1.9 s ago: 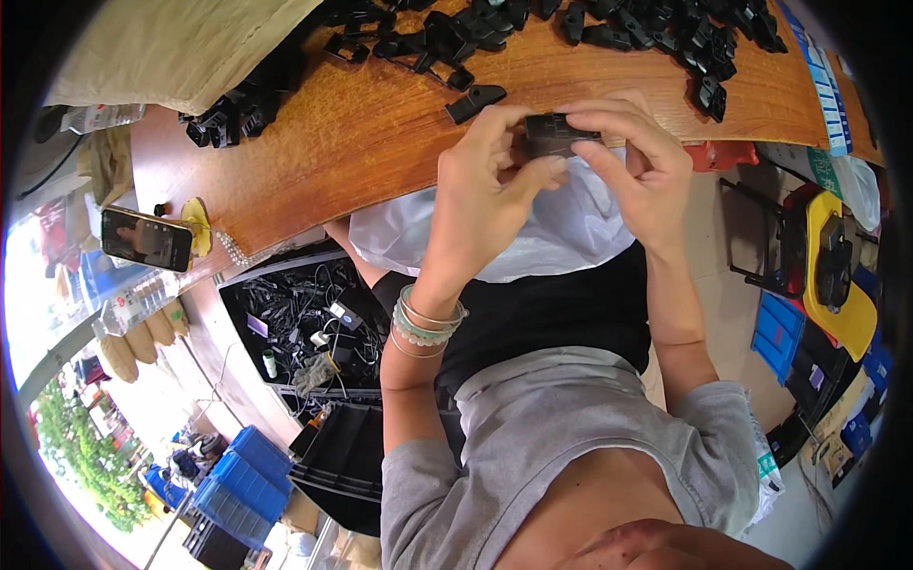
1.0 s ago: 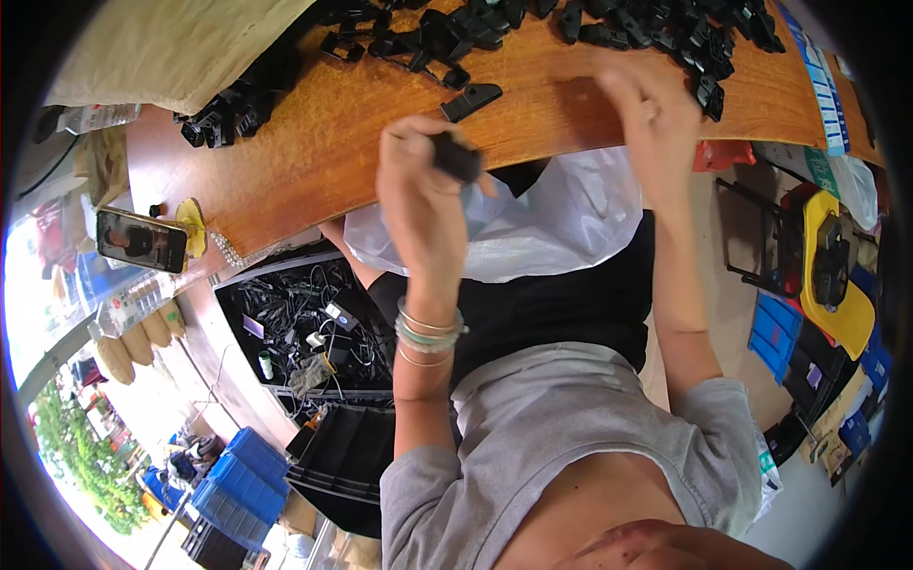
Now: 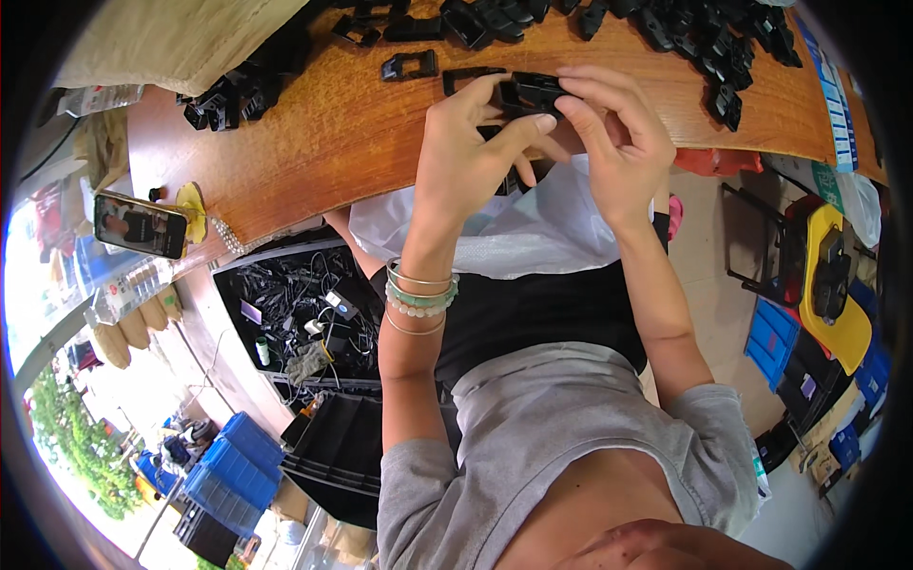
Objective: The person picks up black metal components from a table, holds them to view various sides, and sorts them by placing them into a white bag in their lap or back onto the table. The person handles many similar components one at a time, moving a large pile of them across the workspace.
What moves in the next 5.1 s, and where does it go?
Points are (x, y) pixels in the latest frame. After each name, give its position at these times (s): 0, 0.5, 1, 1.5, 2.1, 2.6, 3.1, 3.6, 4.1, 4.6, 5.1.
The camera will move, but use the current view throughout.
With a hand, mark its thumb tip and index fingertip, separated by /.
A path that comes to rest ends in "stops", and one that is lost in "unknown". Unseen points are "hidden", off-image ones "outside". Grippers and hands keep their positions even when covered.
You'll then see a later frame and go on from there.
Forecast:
black rectangular latch housing: (519, 98) (538, 134) hidden hidden hidden hidden hidden hidden hidden hidden hidden
black latch insert: (542, 93) (550, 125) hidden hidden hidden hidden hidden hidden hidden hidden hidden
black rectangular latch housing: (471, 80) (471, 80) (474, 79) (490, 104) (514, 111) (482, 84) hidden hidden hidden hidden hidden
black latch insert: hidden hidden hidden (564, 67) (525, 103) (492, 83) hidden hidden hidden hidden hidden
black rectangular latch housing: hidden hidden hidden hidden (411, 28) (411, 28) (420, 32) (501, 113) (519, 95) (545, 111) (546, 181)
black latch insert: hidden hidden hidden hidden hidden hidden (561, 16) (530, 79) (532, 86) (556, 102) (551, 179)
left hand: (545, 114)/(539, 97) (555, 136)/(547, 89) (522, 104)/(485, 91) (491, 115)/(472, 84) (518, 119)/(504, 73) (490, 83)/(474, 52) (480, 8)/(464, 26) (542, 95)/(520, 76) (531, 105)/(525, 84) (548, 118)/(542, 83) (550, 204)/(539, 170)
right hand: (565, 95)/(565, 78) (559, 119)/(558, 83) (618, 35)/(613, 11) (580, 77)/(569, 50) (533, 118)/(523, 78) (534, 78)/(529, 41) (578, 17)/outside (550, 88)/(546, 55) (560, 100)/(555, 74) (566, 109)/(567, 45) (578, 177)/(568, 157)

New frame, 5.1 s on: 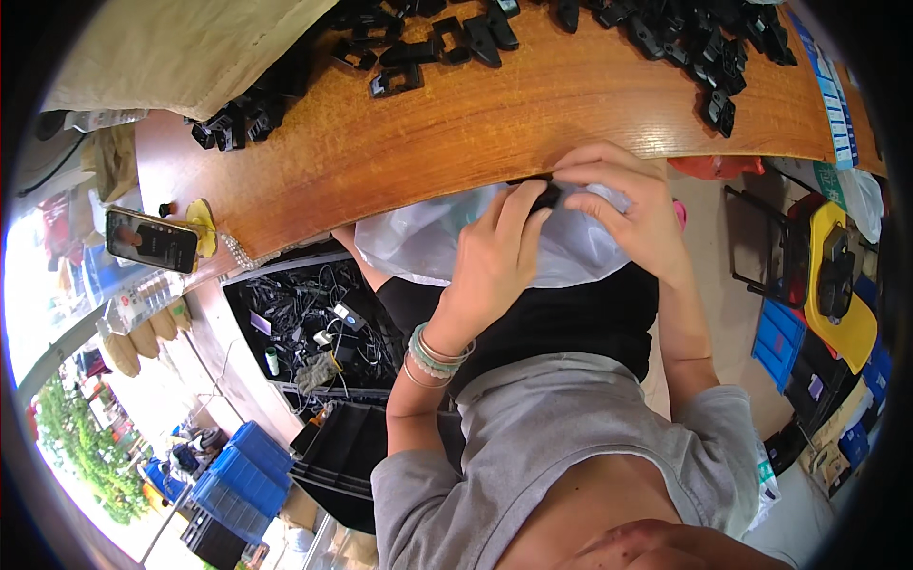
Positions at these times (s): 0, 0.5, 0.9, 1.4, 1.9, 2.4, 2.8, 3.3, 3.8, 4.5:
pile of black components: (568, 13) outside (492, 11) (468, 37) (432, 60) (422, 58) (450, 50) (462, 38) (475, 29) (511, 37)
left hand: (547, 219)/(536, 186) outside (472, 48)/(408, 3) (218, 88)/(200, 88) (325, 68)/(289, 68) (219, 133)/(211, 132) unknown
right hand: (573, 192)/(563, 173) outside (425, 7)/outside (461, 202)/(432, 159) (360, 191)/(339, 177) (357, 191)/(311, 163) (349, 190)/(311, 147) (338, 168)/(308, 132) (749, 8)/outside (674, 13)/outside

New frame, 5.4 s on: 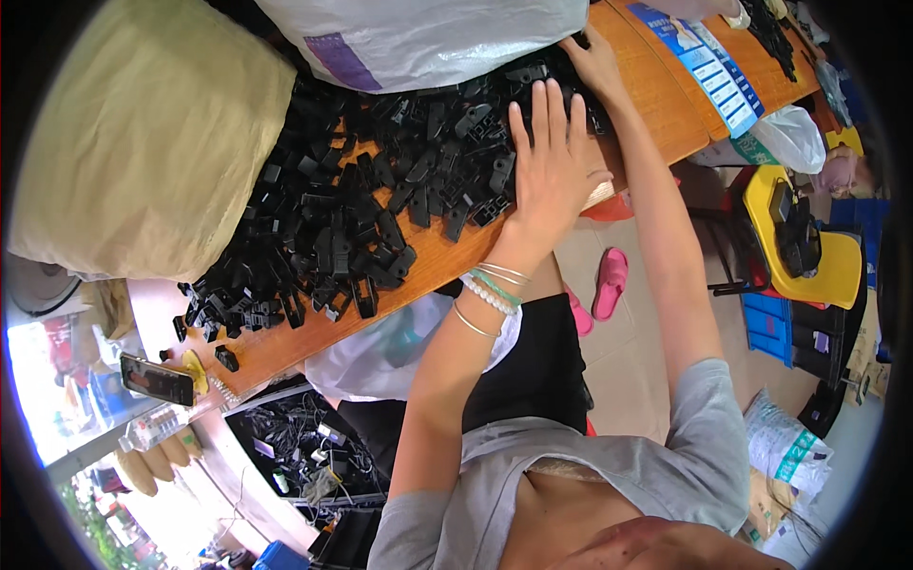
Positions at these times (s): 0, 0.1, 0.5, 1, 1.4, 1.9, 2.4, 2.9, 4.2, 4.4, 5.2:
pile of black components: (378, 178) (375, 182) (364, 206) (343, 227) (337, 260) stops
black rectangular latch housing: hidden hidden hidden hidden hidden (310, 250) (321, 252) (332, 292) hidden hidden hidden
black latch insert: hidden hidden hidden hidden hidden (429, 246) (326, 259) (341, 287) hidden hidden hidden
black rectangular latch housing: hidden hidden hidden hidden hidden hidden hidden hidden (321, 296) (342, 325) (421, 361)
black latch insert: hidden hidden hidden hidden hidden hidden hidden hidden (500, 226) (442, 283) (428, 354)
left hand: (608, 171)/(578, 94) (604, 170)/(578, 96) (567, 191)/(540, 130) (560, 252)/(556, 214) (361, 275)/(342, 265) (324, 233)/(313, 239) (321, 266)/(308, 237) (344, 299)/(324, 269) (325, 302)/(307, 291) (367, 326)/(335, 292) (432, 359)/(392, 339)
right hand: (555, 28)/(563, 14) (554, 33)/(564, 16) (541, 66)/(548, 49) (538, 116)/(525, 95) (488, 156)/(460, 143) (439, 254)/(421, 227) (338, 267)/(318, 241) (366, 289)/(334, 272) (509, 230)/(494, 202) (460, 288)/(447, 257) (439, 351)/(426, 327)

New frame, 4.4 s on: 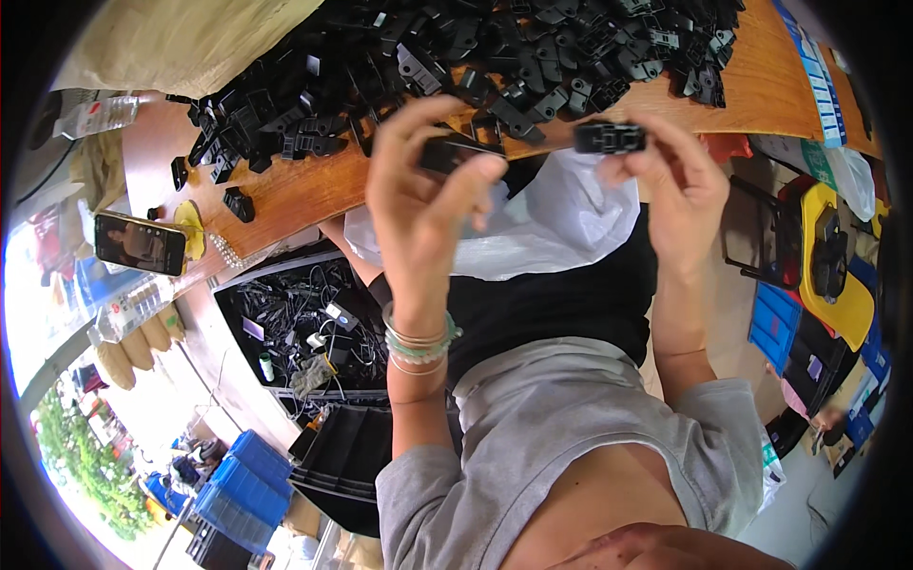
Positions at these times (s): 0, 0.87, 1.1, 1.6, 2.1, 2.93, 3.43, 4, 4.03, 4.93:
black rectangular latch housing: (456, 155) (551, 227) hidden hidden hidden hidden hidden hidden hidden hidden
black latch insert: (609, 137) (563, 220) hidden hidden hidden hidden hidden hidden hidden hidden
black rectangular latch housing: (486, 145) (486, 145) (491, 144) (538, 189) (554, 194) hidden hidden hidden hidden hidden
black latch insert: hidden hidden (612, 93) (569, 176) (570, 186) hidden hidden hidden hidden hidden
black rectangular latch housing: hidden hidden hidden hidden hidden (534, 159) (547, 177) hidden hidden hidden
black latch insert: hidden hidden hidden hidden hidden (612, 116) (564, 170) hidden hidden hidden
black rectangular latch housing: hidden (432, 147) (432, 147) (432, 147) (432, 147) (432, 147) (432, 147) (444, 152) (448, 156) (536, 181)
black latch insert: hidden hidden hidden hidden hidden (545, 106) (545, 106) (550, 114) (556, 119) (556, 177)
left hand: (499, 162)/(454, 109) (560, 229)/(527, 188) (517, 166)/(472, 140) (540, 202)/(516, 162) (559, 205)/(539, 168) (521, 171)/(509, 130) (556, 188)/(552, 156) (444, 164)/(439, 148) (447, 165)/(445, 151) (546, 193)/(542, 163)
right hand: (630, 149)/(626, 109) (572, 220)/(568, 185) (617, 116)/(616, 90) (590, 180)/(588, 154) (573, 193)/(564, 157) (612, 131)/(627, 115) (578, 185)/(574, 167) (572, 118)/(563, 95) (575, 119)/(566, 98) (574, 187)/(575, 170)

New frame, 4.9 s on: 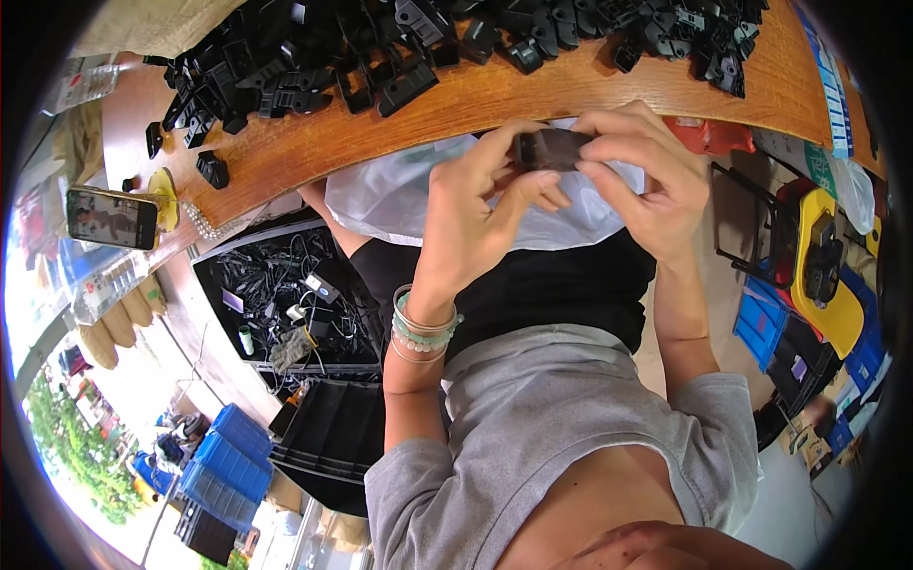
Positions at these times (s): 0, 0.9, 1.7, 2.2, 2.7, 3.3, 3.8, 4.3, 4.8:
black rectangular latch housing: (405, 88) (415, 84) (531, 134) (584, 133) hidden hidden hidden hidden hidden
black latch insert: (625, 51) (627, 54) (551, 129) (585, 137) hidden hidden hidden hidden hidden
black rectangular latch housing: hidden hidden hidden hidden (459, 44) (481, 91) (536, 121) (569, 108) (566, 124)
black latch insert: hidden hidden hidden hidden hidden hidden (587, 43) (589, 90) (582, 117)
left hand: (551, 164)/(549, 132) (382, 94)/(388, 68) (543, 147)/(538, 111) (569, 153)/(569, 95) (512, 39)/(463, 35) (494, 90)/(477, 83) (552, 137)/(533, 98) (579, 136)/(561, 77) (587, 153)/(574, 110)
right hand: (582, 160)/(587, 141) (639, 68)/(624, 40) (569, 147)/(567, 118) (583, 133)/(575, 100) (624, 27)/outside (604, 74)/(629, 27) (606, 58)/(582, 18) (610, 128)/(578, 101) (597, 138)/(595, 113)

